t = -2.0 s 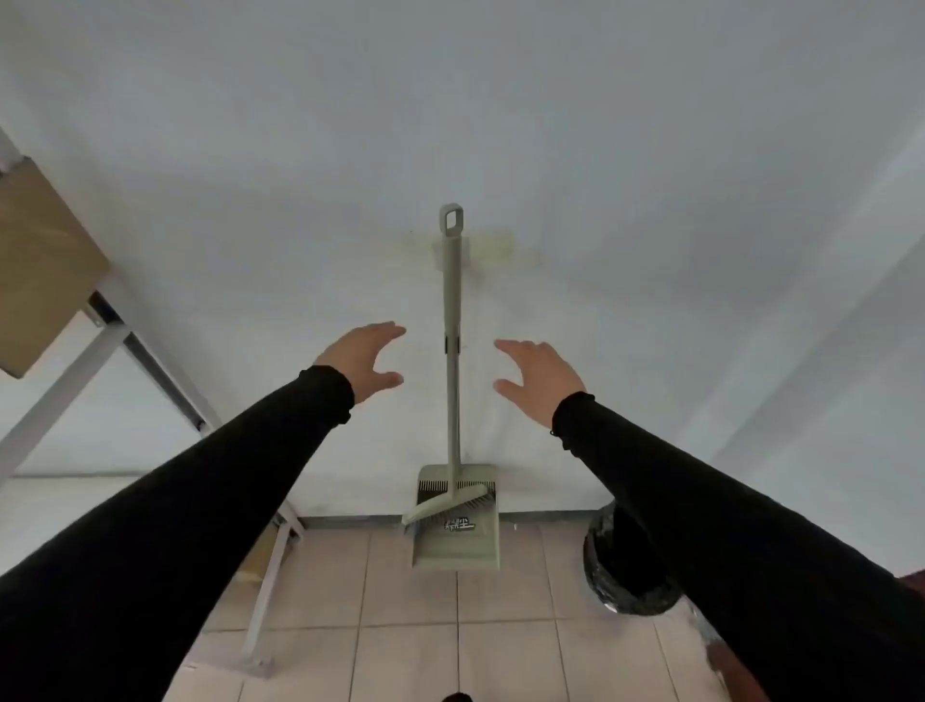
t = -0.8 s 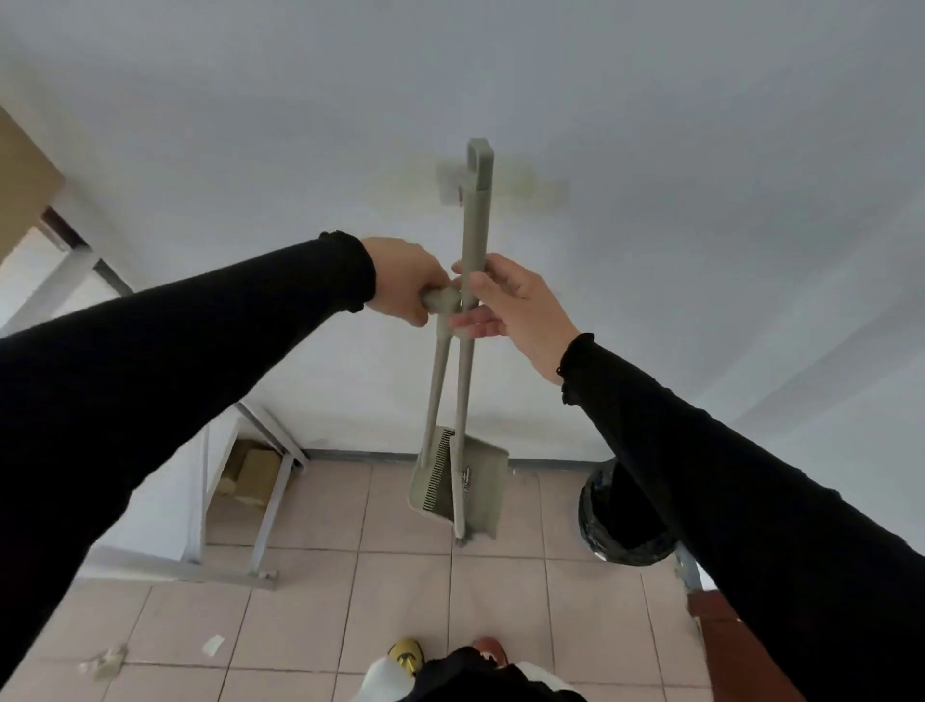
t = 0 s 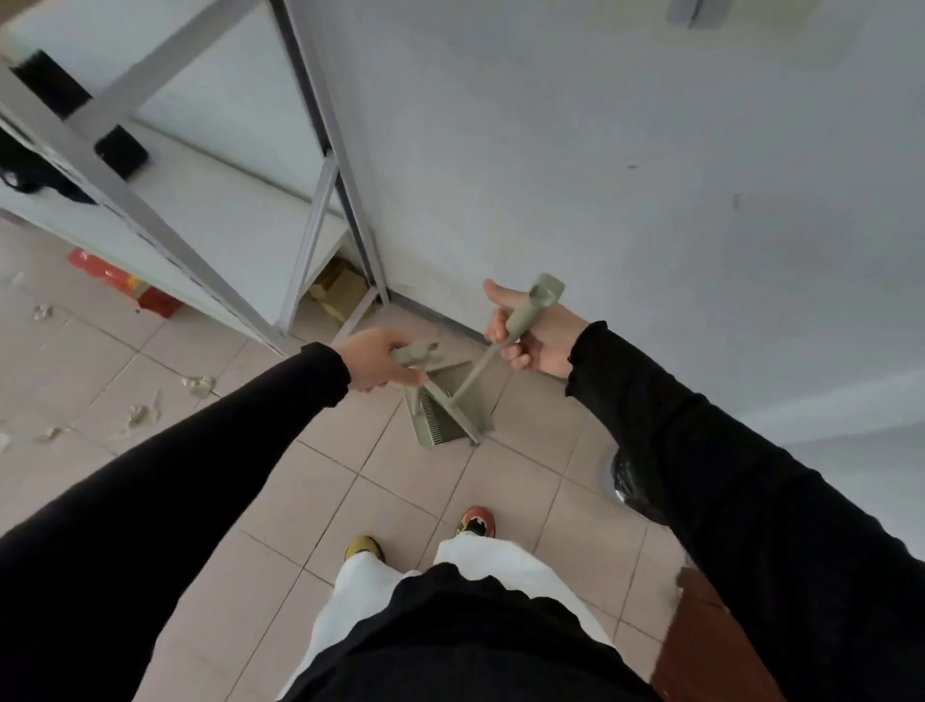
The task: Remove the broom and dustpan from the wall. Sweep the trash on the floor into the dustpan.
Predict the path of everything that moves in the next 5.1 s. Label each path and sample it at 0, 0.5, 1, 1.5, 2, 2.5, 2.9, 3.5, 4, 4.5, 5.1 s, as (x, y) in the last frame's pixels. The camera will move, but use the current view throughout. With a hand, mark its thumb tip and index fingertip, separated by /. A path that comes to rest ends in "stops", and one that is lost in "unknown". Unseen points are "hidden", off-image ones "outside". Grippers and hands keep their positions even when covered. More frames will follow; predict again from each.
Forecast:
grey-green broom: (484, 362) (352, 499) (186, 517) (160, 454) (127, 521) (59, 580) (73, 622) (49, 675) (59, 585) (41, 639) outside
long-handled dustpan: (445, 404) (253, 503) (92, 610) (79, 584) (27, 626) outside outside (14, 659) (12, 649) outside outside
left hand: (432, 383)/(416, 365) (189, 519)/(189, 517) outside outside outside outside outside outside outside outside outside
right hand: (475, 293)/(497, 338) (359, 528)/(357, 534) (194, 549)/(209, 539) (185, 497)/(198, 462) (135, 565)/(151, 549) (77, 632)/(101, 596) (113, 664)/(123, 647) outside/(106, 680) (95, 606)/(108, 595) (73, 660)/(85, 637) outside

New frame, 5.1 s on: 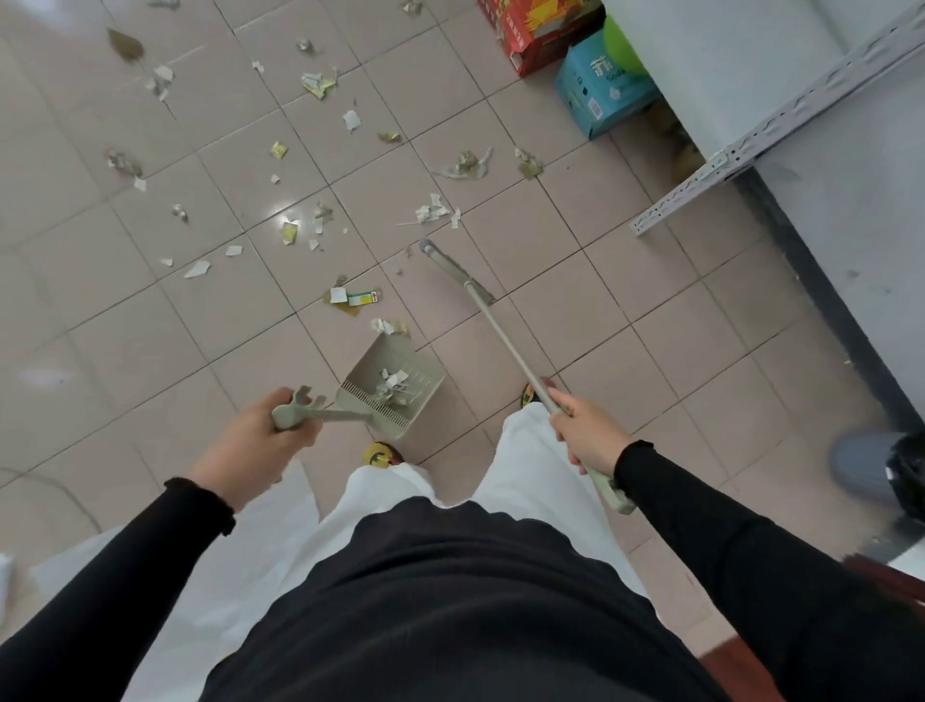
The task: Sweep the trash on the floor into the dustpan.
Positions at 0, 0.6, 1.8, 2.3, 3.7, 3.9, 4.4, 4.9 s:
grey-green broom: (513, 352) (432, 421) (246, 365) (243, 354) (414, 165) (390, 187) (375, 189) (294, 223)
long-handled dustpan: (389, 388) (317, 376) (147, 297) (136, 282) (305, 134) (290, 141) (282, 150) (207, 150)
yellow and blue wrapper: (363, 298) (363, 298) (150, 318) (139, 303) (310, 154) (297, 162) (290, 170) (216, 176)
left hand: (314, 423)/(314, 426) (258, 376)/(259, 375) (116, 264)/(117, 266) (103, 260)/(107, 263) (273, 93)/(273, 107) (258, 96)/(260, 107) (245, 107)/(250, 117) (141, 137)/(151, 142)
right hand: (560, 416)/(547, 387) (496, 468)/(477, 442) (272, 433)/(277, 404) (259, 424)/(277, 397) (427, 218)/(427, 207) (411, 234)/(411, 232) (398, 239)/(397, 235) (309, 282)/(324, 264)

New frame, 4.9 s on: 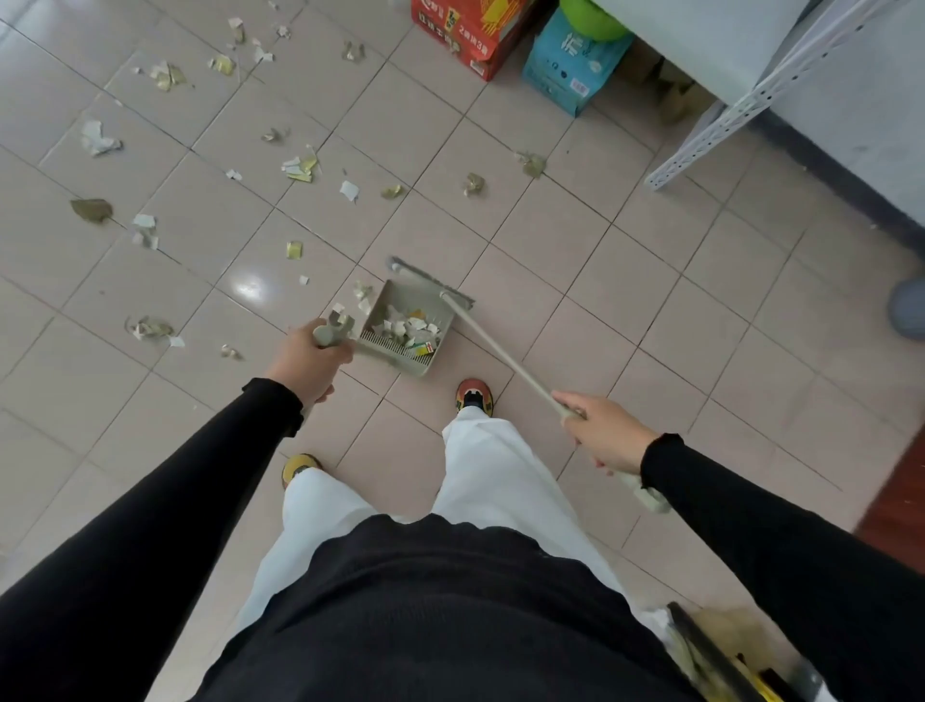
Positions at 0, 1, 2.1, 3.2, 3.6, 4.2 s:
grey-green broom: (509, 359) (237, 457) (23, 596) (27, 599) (175, 494) (287, 411)
long-handled dustpan: (403, 329) outside outside outside outside (130, 429)
left hand: (346, 346)/(349, 344) outside outside outside outside (87, 403)/(91, 406)
right hand: (570, 414)/(552, 385) (261, 546)/(280, 496) (44, 674)/(51, 633) (66, 677)/(80, 629) (185, 586)/(216, 537) (301, 479)/(309, 456)

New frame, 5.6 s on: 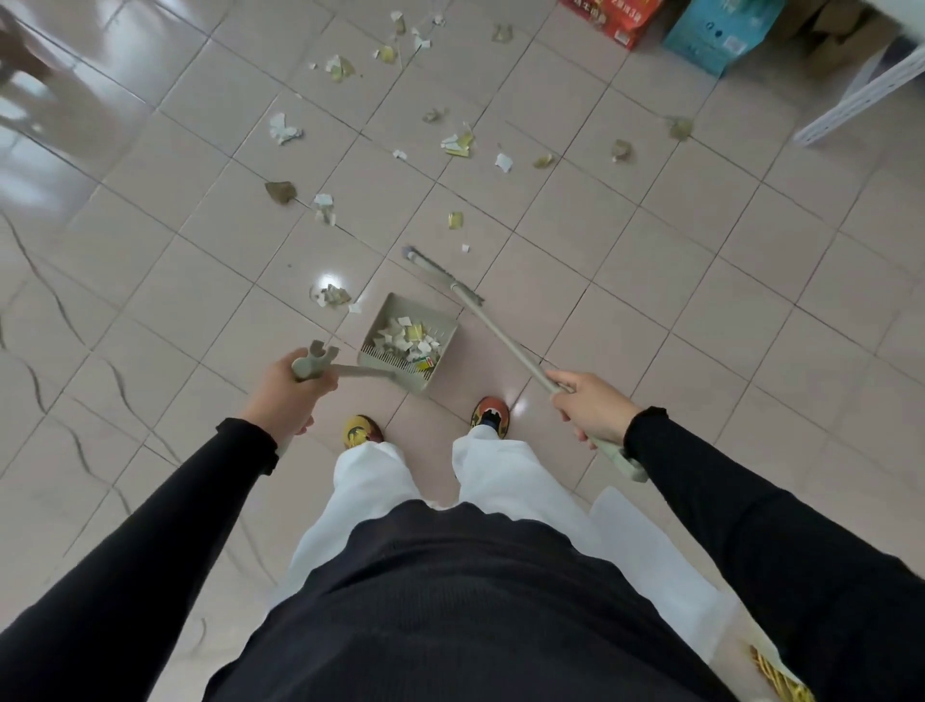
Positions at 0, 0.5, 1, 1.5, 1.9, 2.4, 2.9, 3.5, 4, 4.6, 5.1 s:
grey-green broom: (510, 343) (354, 311) (299, 363) (287, 361) (379, 293) (489, 204) (502, 235) (441, 315) (311, 392) (248, 243) (290, 200)
long-handled dustpan: (406, 343) (242, 366) (208, 354) (201, 349) (250, 307) (382, 226) (408, 214) (314, 249) (109, 300) (92, 299) (169, 224)
left hand: (329, 377)/(336, 372) (155, 388)/(163, 385) (134, 332)/(142, 340) (134, 329)/(141, 335) (183, 297)/(192, 296) (337, 212)/(342, 214) (373, 194)/(373, 198) (243, 269)/(250, 261) (54, 339)/(62, 340) (28, 335)/(41, 331) (105, 249)/(116, 252)
right hand: (556, 397)/(545, 368) (392, 370)/(380, 356) (352, 387)/(344, 374) (334, 392)/(330, 375) (418, 358)/(418, 331) (512, 251)/(502, 245) (545, 280)/(530, 276) (487, 350)/(478, 329) (357, 396)/(352, 389) (285, 268)/(294, 264) (333, 219)/(334, 213)

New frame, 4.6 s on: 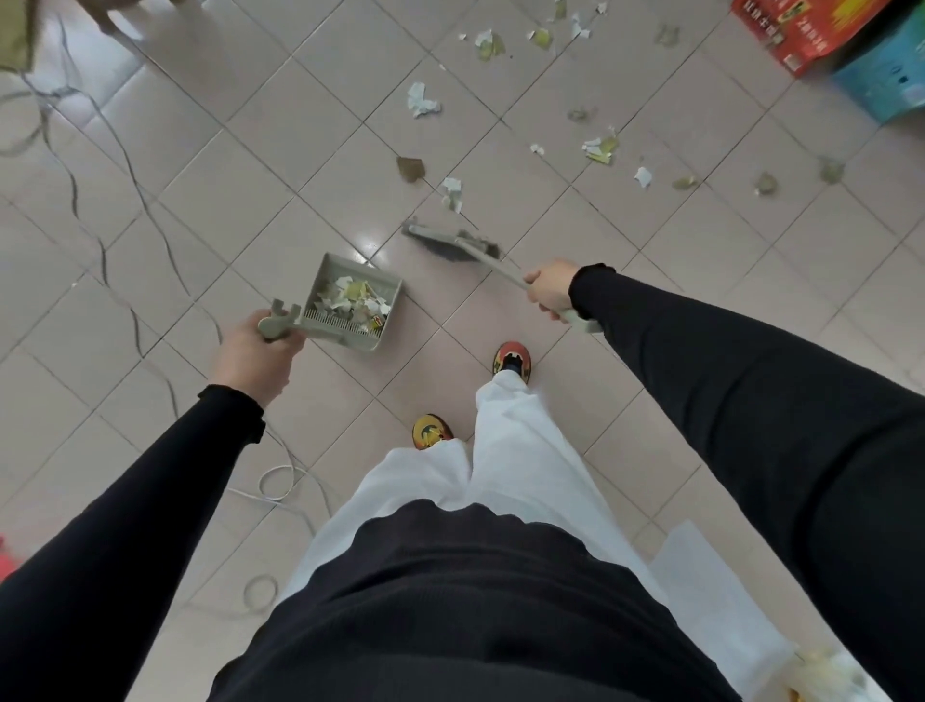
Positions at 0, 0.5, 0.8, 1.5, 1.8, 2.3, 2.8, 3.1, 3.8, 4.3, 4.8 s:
grey-green broom: (491, 262) (557, 229) (601, 175) (603, 187) (600, 214) (520, 107) (531, 171) (496, 147) outside outside (659, 53)
long-handled dustpan: (351, 304) (438, 237) (472, 207) (504, 181) (507, 181) (444, 165) (403, 134) (404, 113) (522, 23) (543, 16) (566, 87)
brown dry leaf: (410, 169) (410, 169) (410, 169) (410, 169) (410, 169) (410, 169) (417, 137) (417, 119) (535, 25) (555, 18) (579, 91)
large crumpled white paper: (422, 101) (422, 101) (422, 101) (422, 101) (422, 101) (422, 101) (422, 101) (422, 101) (422, 101) (422, 101) (496, 167)
left hand: (295, 337)/(300, 331) (380, 256)/(381, 257) (422, 205)/(423, 205) (456, 151)/(453, 158) (456, 156)/(451, 163) (385, 137)/(379, 148) (358, 106)/(358, 116) (359, 95)/(360, 100) (468, 47)/(468, 57) (497, 62)/(499, 66) (512, 108)/(512, 107)
right hand: (535, 298)/(529, 289) (614, 262)/(596, 248) (651, 226)/(633, 209) (664, 231)/(635, 221) (662, 246)/(631, 241) (564, 146)/(546, 148) (601, 201)/(576, 193) (549, 179)/(532, 187) outside outside (780, 46)/(746, 61)

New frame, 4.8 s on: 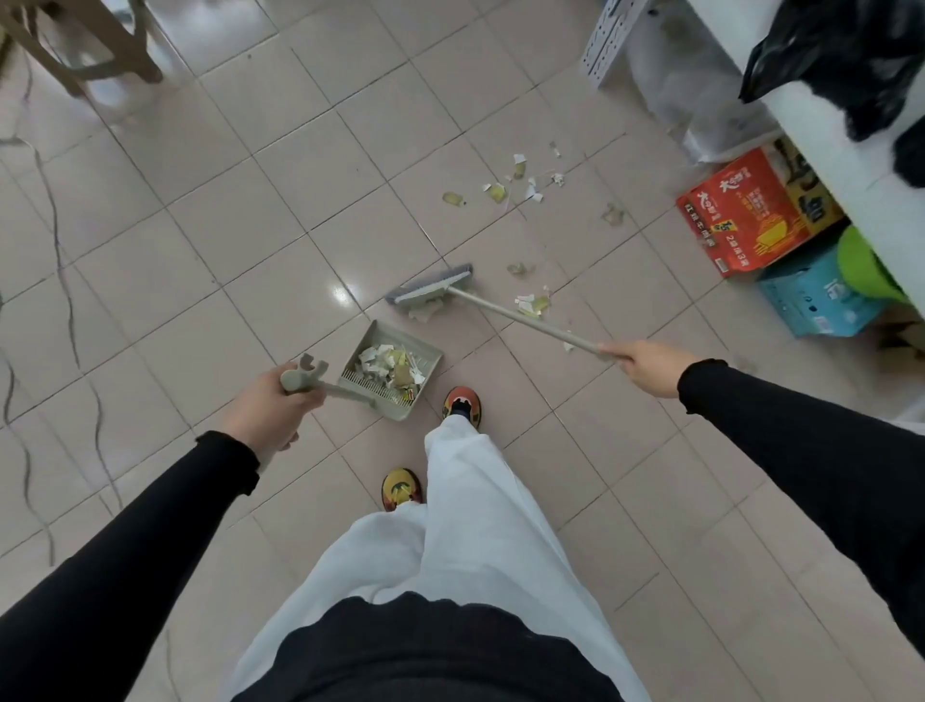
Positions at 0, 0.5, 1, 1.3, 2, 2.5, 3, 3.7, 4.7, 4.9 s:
grey-green broom: (520, 318) (481, 387) (474, 421) (476, 452) (461, 415) (440, 466) (438, 475) (592, 266) (594, 151) (587, 199)
long-handled dustpan: (389, 371) (389, 414) (394, 421) (391, 428) (348, 468) (341, 474) (347, 457) (454, 296) (549, 200) (545, 215)
brown dry leaf: (402, 376) (405, 389) (408, 395) (406, 398) (368, 435) (365, 436) (374, 420) (445, 310) (498, 272) (497, 283)
large crumpled white paper: (422, 308) (429, 315) (392, 342) hidden hidden hidden hidden hidden hidden hidden
left hand: (318, 391)/(324, 384) (333, 402)/(335, 400) (338, 404)/(339, 400) (335, 407)/(337, 404) (260, 453)/(263, 444) (256, 464)/(260, 453) (255, 443)/(257, 433) (380, 295)/(386, 290) (481, 216)/(477, 218) (471, 229)/(473, 229)
right hand: (621, 354)/(598, 348) (523, 450)/(508, 441) (524, 494)/(509, 471) (543, 515)/(525, 507) (504, 480)/(494, 459) (512, 541)/(490, 527) (500, 551)/(484, 510) (624, 338)/(619, 311) (636, 206)/(624, 205) (659, 253)/(638, 236)

